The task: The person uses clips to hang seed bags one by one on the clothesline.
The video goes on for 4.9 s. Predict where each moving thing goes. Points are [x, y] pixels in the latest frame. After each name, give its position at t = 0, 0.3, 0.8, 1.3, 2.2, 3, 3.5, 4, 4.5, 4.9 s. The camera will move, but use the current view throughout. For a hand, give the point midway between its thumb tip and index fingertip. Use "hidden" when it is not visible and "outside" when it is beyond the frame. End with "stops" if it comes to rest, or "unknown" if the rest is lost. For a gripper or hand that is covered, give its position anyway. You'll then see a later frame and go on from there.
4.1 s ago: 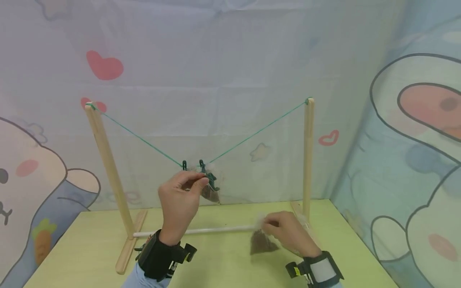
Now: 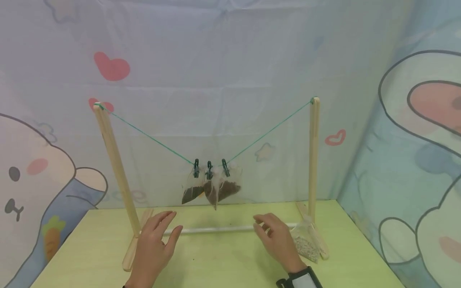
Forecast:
dark green clip: hidden hidden [157, 245] [157, 245] [160, 255] [202, 244] [211, 247] [219, 241] [218, 244] [216, 246]
left hand: [189, 214] [184, 217] [167, 224] [169, 237] [173, 247] [215, 235] [225, 236] [220, 233] [222, 237] [219, 237]
right hand: [258, 216] [252, 222] [223, 233] [213, 242] [213, 247] [224, 234] [225, 237] [230, 231] [227, 235] [227, 236]

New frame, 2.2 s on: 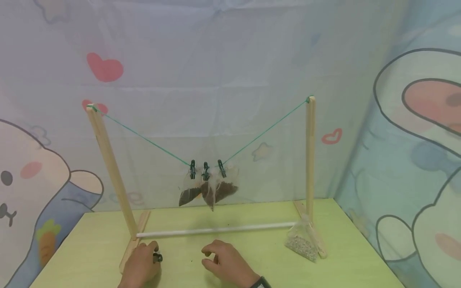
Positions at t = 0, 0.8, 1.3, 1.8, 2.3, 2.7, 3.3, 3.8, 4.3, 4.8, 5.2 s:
dark green clip: [158, 257] [200, 245] [209, 248] [216, 242] [216, 245] [214, 246] [210, 241] [206, 236] [205, 235] [205, 236] [208, 236]
left hand: [171, 249] [212, 236] [222, 237] [218, 234] [219, 237] [217, 238] [214, 234] [211, 231] [210, 232] [210, 231] [213, 231]
right hand: [210, 248] [221, 235] [222, 237] [227, 231] [224, 235] [225, 237] [262, 222] [292, 219] [306, 220] [305, 222] [301, 224]

